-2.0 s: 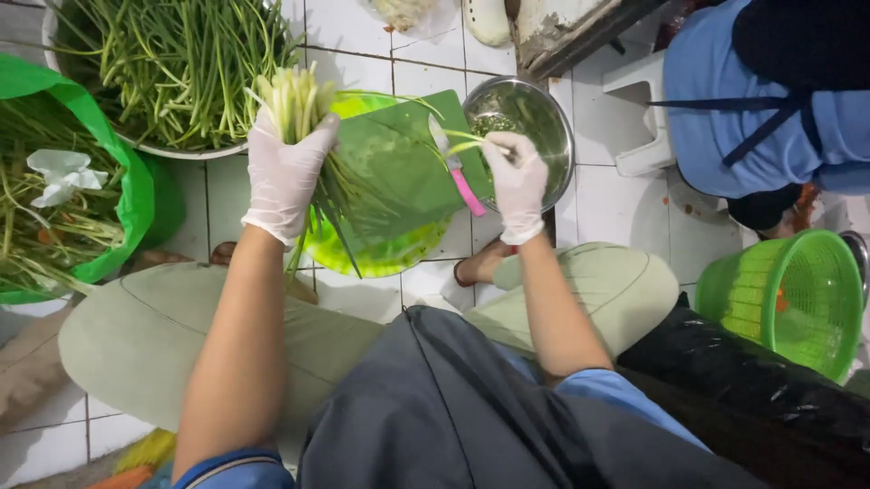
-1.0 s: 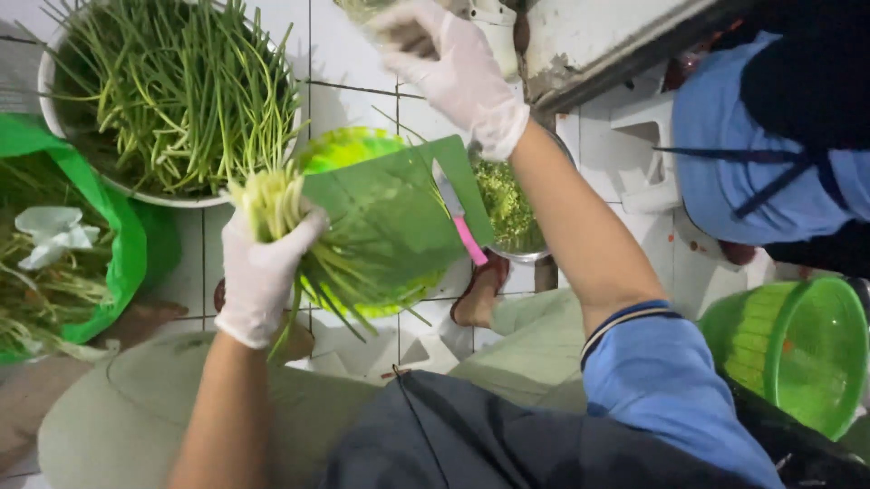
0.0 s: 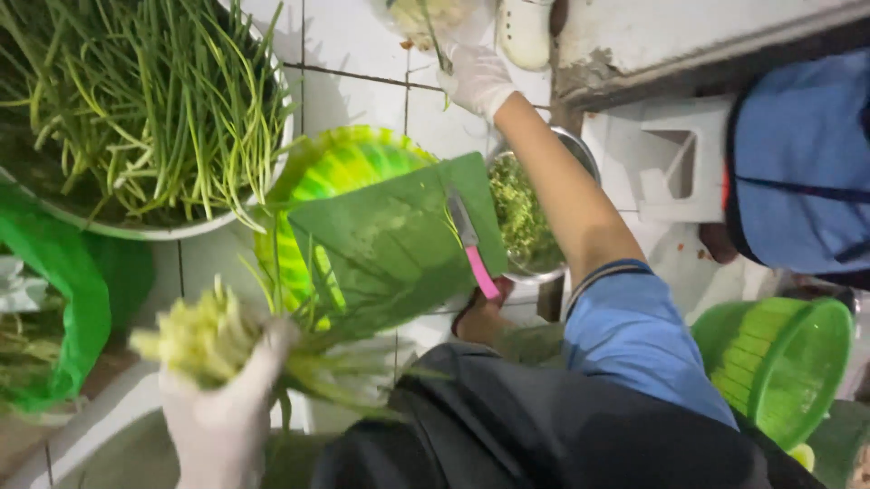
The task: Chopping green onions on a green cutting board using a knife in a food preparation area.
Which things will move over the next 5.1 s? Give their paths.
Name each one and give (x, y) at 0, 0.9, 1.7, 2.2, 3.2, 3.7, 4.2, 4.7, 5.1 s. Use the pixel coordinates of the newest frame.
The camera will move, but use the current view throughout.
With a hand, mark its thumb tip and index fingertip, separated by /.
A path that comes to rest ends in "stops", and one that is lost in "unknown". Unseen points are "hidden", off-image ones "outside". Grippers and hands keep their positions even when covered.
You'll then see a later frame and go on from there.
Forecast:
bunch of green onions: (252, 353) (270, 431) (301, 400) (326, 323) (299, 319) (349, 259) (365, 257) (387, 256) (381, 251)
knife with pink handle: (470, 244) (470, 244) (470, 244) (470, 244) (470, 244) (464, 249) (497, 250) (495, 252) (478, 240)
thin green onion leaf: (435, 38) (424, 212) (395, 265) hidden hidden hidden hidden hidden hidden
left hand: (285, 342)/(239, 316) (303, 384)/(272, 363) (345, 357)/(316, 326) (405, 312)/(378, 303) (397, 315)/(388, 292) (417, 256)/(420, 256) (432, 275)/(426, 249) (464, 272)/(452, 244) (441, 258)/(450, 241)
right hand: (430, 73)/(442, 64) (439, 260)/(449, 246) (421, 272)/(420, 270) (463, 295)/(451, 255) (431, 261)/(424, 250) (470, 290)/(485, 276) (506, 279)/(513, 274) (503, 284)/(509, 277) (473, 271)/(474, 270)

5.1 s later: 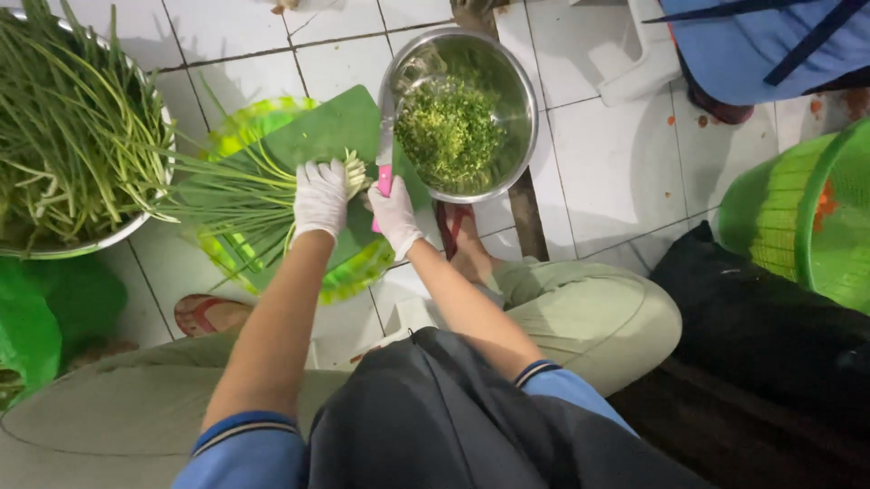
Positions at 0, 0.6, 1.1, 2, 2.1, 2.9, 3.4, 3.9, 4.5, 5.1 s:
knife with pink handle: (385, 160) (375, 198) (370, 182) (380, 197) (378, 188) (374, 182) (378, 187) (370, 189) (368, 182) (369, 201)
left hand: (336, 186)/(335, 166) (344, 173)/(336, 175) (347, 167)/(337, 168) (355, 164)/(343, 169) (352, 163)/(342, 171) (351, 163)/(342, 170) (350, 164)/(341, 171) (344, 164)/(339, 168) stops
right hand: (375, 190)/(382, 189) (383, 220)/(394, 203) (360, 204)/(367, 196) (388, 214)/(392, 226) (382, 204)/(392, 211) (376, 202)/(387, 206) (378, 207)/(391, 211) (372, 206)/(384, 207) (371, 203)/(384, 208) (376, 230)/(383, 233)

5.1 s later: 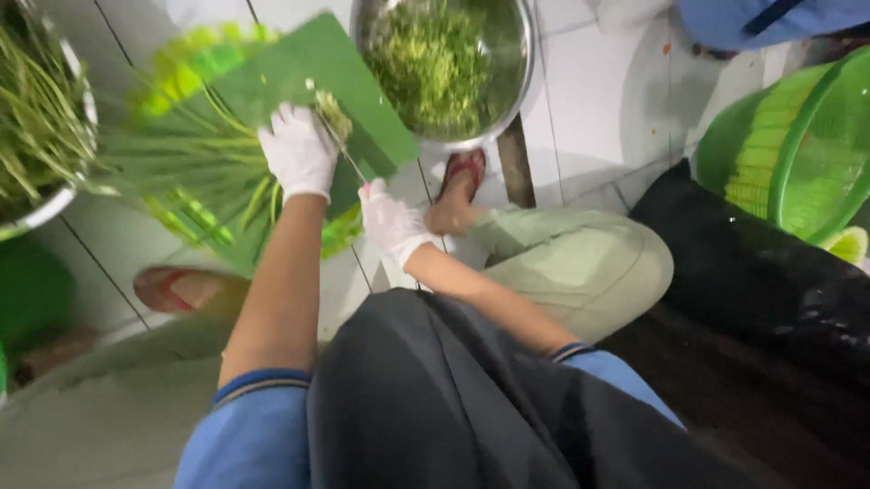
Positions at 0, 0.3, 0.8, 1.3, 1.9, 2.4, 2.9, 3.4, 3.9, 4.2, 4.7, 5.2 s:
bunch of green onions: (228, 152) (224, 162) (226, 155) (215, 156) (214, 160) (217, 155) (206, 158) (198, 165) stops
knife with pink handle: (353, 163) (344, 149) (345, 163) (343, 145) (342, 149) (340, 163) (341, 148) (339, 172) (328, 159) (340, 171) (333, 156) (327, 156)
left hand: (315, 120)/(307, 123) (309, 124)/(304, 123) (307, 122)/(301, 128) (307, 123)/(298, 129) (304, 124)/(296, 129) (297, 132)/(300, 132) (304, 126)/(289, 126) (294, 128)/(278, 137) (300, 127)/(286, 141) (297, 130)/(285, 141) (296, 133)/(284, 145) (289, 136)/(278, 139)
right hand: (364, 196)/(370, 197) (350, 170)/(363, 173) (352, 196)/(367, 199) (348, 171)/(362, 173) (345, 175)/(362, 181) (350, 194)/(362, 198) (348, 172)/(365, 174) (350, 202)/(366, 205) (336, 183)/(347, 189) (348, 191)/(365, 198) (339, 180)/(356, 184) (336, 180)/(350, 186)

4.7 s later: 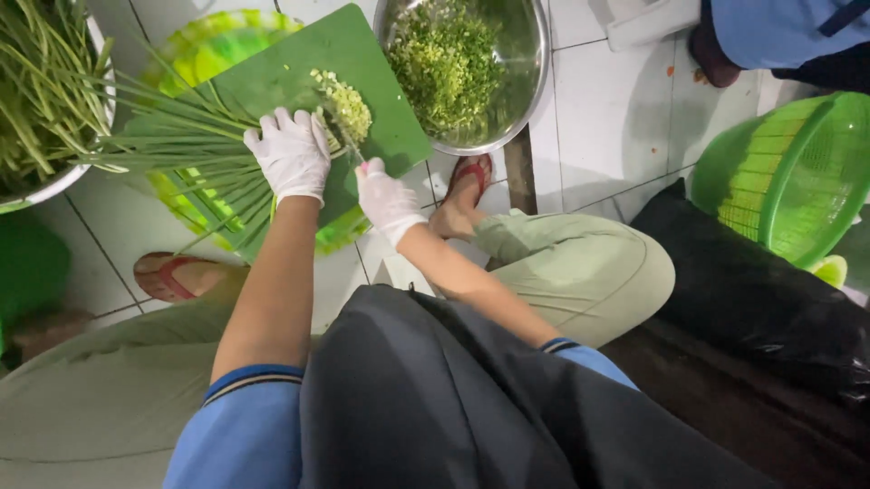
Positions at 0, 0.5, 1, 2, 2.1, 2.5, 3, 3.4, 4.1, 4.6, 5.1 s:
knife with pink handle: (351, 145) (344, 145) (343, 156) (350, 152) (345, 160) (342, 162) (330, 152) (335, 147) (341, 111) (422, 100) (456, 97)
pile of sliced green onion: (347, 107) (347, 107) (347, 107) (347, 107) (347, 107) (347, 107) (347, 107) (347, 107) (454, 84) (451, 74) (451, 74)
left hand: (317, 120)/(303, 131) (309, 121)/(298, 124) (310, 121)/(299, 117) (304, 117)/(299, 115) stops
right hand: (356, 169)/(371, 175) (352, 170)/(364, 177) (352, 185)/(361, 190) (357, 176)/(370, 181) (352, 191)/(366, 194) (349, 193)/(365, 194) (328, 173)/(343, 180) (337, 172)/(354, 174) (347, 144)/(355, 139) (428, 149)/(427, 131) (454, 126)/(467, 128)

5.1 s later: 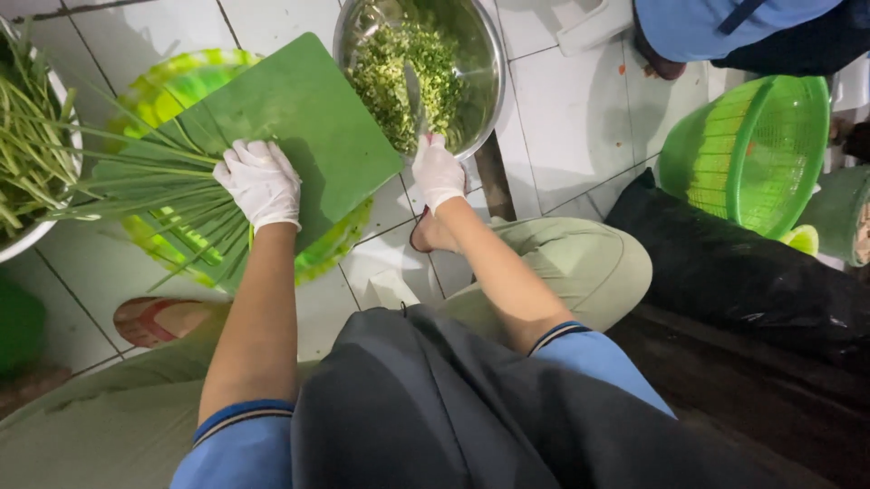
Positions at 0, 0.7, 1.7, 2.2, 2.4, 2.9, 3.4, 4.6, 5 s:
bunch of green onions: (201, 181) (198, 183) (201, 187) (203, 194) (204, 194) (200, 194) (216, 198) (234, 194) (231, 181)
knife with pink handle: (419, 115) (317, 153) (337, 155) (333, 163) (328, 177) (324, 176) (341, 163) (348, 164) (351, 166)
left hand: (273, 148)/(266, 155) (277, 146)/(264, 148) (276, 157)/(266, 165) (261, 153)/(260, 166) (264, 146)/(249, 163) (264, 147)/(252, 171) (282, 148)/(264, 167) (288, 135)/(265, 155) (292, 136)/(282, 144)
right hand: (420, 143)/(433, 143) (304, 194)/(313, 183) (311, 183)/(319, 174) (319, 198)/(325, 196) (320, 210)/(321, 199) (336, 207)/(336, 196) (352, 200)/(355, 187) (349, 202)/(357, 194) (346, 191)/(360, 187)

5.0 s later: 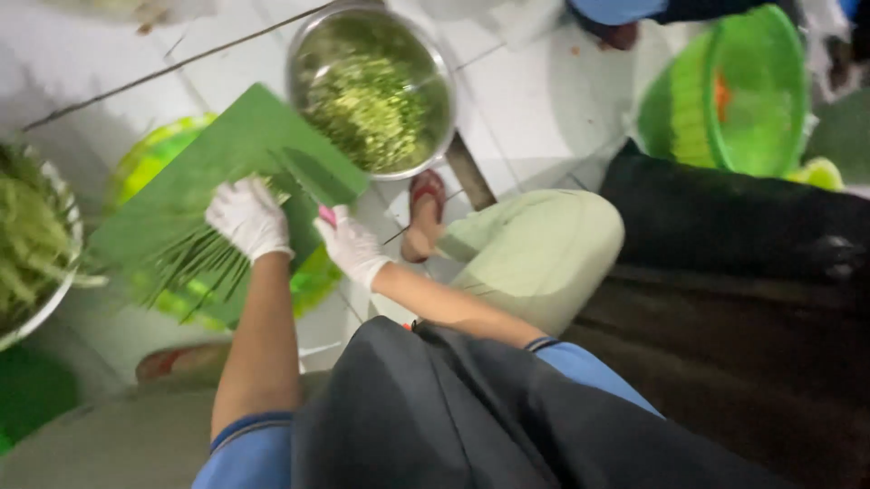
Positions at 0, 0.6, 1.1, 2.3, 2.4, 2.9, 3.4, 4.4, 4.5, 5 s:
bunch of green onions: (211, 238) (199, 244) (195, 252) (181, 252) (180, 254) (183, 251) (181, 250) (182, 248) (183, 245) (174, 242)
knife with pink handle: (317, 201) (306, 223) (292, 208) (295, 219) (289, 218) (295, 224) (287, 219) (287, 226) (288, 226) (280, 217)
left hand: (258, 186)/(251, 196) (252, 188)/(243, 195) (249, 192)/(242, 200) (244, 197)/(236, 200) (243, 198)/(235, 201) (237, 194)/(232, 202) (234, 192)/(229, 201) (229, 193)/(227, 203) stops
right hand: (316, 224)/(331, 218) (312, 249)/(329, 245) (302, 229)/(318, 224) (306, 241)/(320, 238) (298, 235)/(313, 236) (314, 246)/(323, 239) (303, 243)/(321, 239) (303, 248)/(321, 243) (303, 247)/(319, 242) (294, 234)/(309, 238)

